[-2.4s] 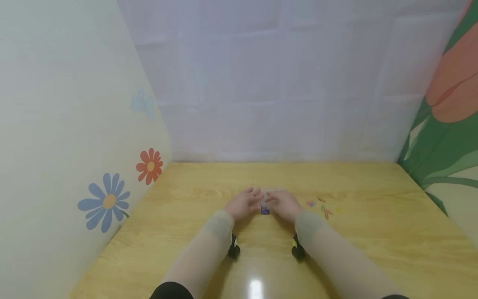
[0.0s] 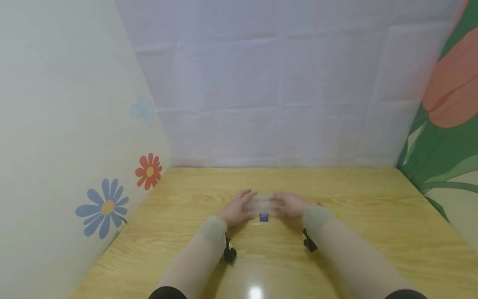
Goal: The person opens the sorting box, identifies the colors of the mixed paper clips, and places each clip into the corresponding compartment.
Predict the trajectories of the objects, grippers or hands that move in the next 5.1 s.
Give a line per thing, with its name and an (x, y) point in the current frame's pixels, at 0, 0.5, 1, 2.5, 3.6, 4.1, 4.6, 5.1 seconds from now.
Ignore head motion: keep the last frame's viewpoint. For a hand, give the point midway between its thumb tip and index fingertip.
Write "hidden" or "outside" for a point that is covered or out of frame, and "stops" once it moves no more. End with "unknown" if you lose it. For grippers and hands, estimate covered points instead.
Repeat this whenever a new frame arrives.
right hand: (263, 203) (265, 195) (268, 186) (270, 180) (267, 203) (267, 203) (268, 203) (290, 197)

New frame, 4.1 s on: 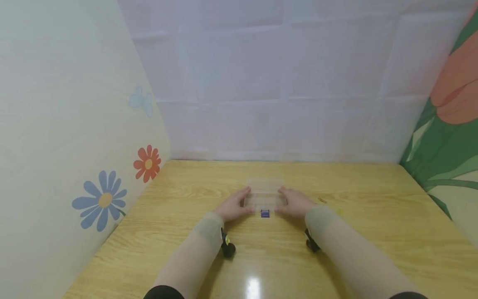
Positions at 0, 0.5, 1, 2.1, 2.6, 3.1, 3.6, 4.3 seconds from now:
orange paper clip: hidden hidden hidden (322, 200) (321, 201) (321, 201) (322, 199) (308, 190)
right hand: (268, 198) (268, 198) (291, 193) (314, 200) (313, 202) (314, 203) (315, 200) (300, 189)

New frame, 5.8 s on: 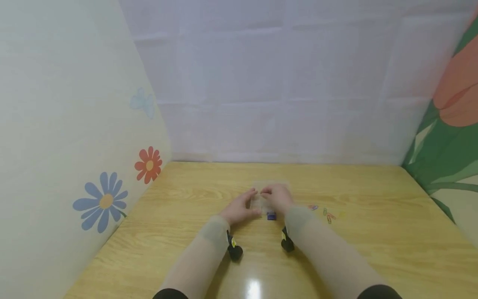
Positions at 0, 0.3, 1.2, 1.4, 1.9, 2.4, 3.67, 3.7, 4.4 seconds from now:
right hand: (253, 194) (248, 196) (256, 192) (265, 190) (287, 188) (308, 193) (307, 210) stops

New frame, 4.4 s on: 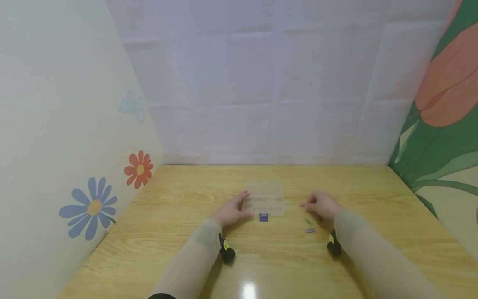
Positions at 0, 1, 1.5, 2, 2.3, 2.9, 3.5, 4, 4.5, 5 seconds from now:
blue paper clip: (302, 205) (292, 197) (280, 195) (268, 195) (261, 197) (258, 199) stops
right hand: (298, 207) (285, 197) (273, 196) (262, 196) (254, 199) (250, 199) (263, 191) (282, 190) (292, 198) (293, 206)

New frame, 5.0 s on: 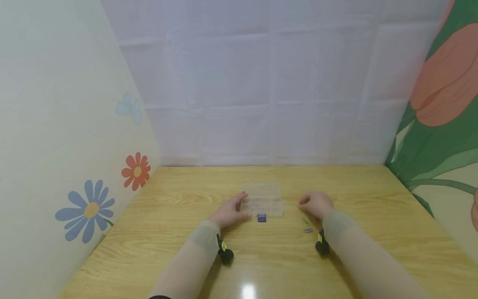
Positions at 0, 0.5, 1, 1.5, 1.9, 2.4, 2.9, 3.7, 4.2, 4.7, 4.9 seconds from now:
pink paper clip: (301, 207) (301, 206) (300, 207) (299, 205) (284, 189) (273, 183) (268, 178) (269, 193) (270, 197) hidden hidden
right hand: (291, 206) (292, 209) (292, 209) (292, 206) (276, 190) (266, 181) (261, 178) (262, 195) (262, 197) (264, 195) (269, 191)

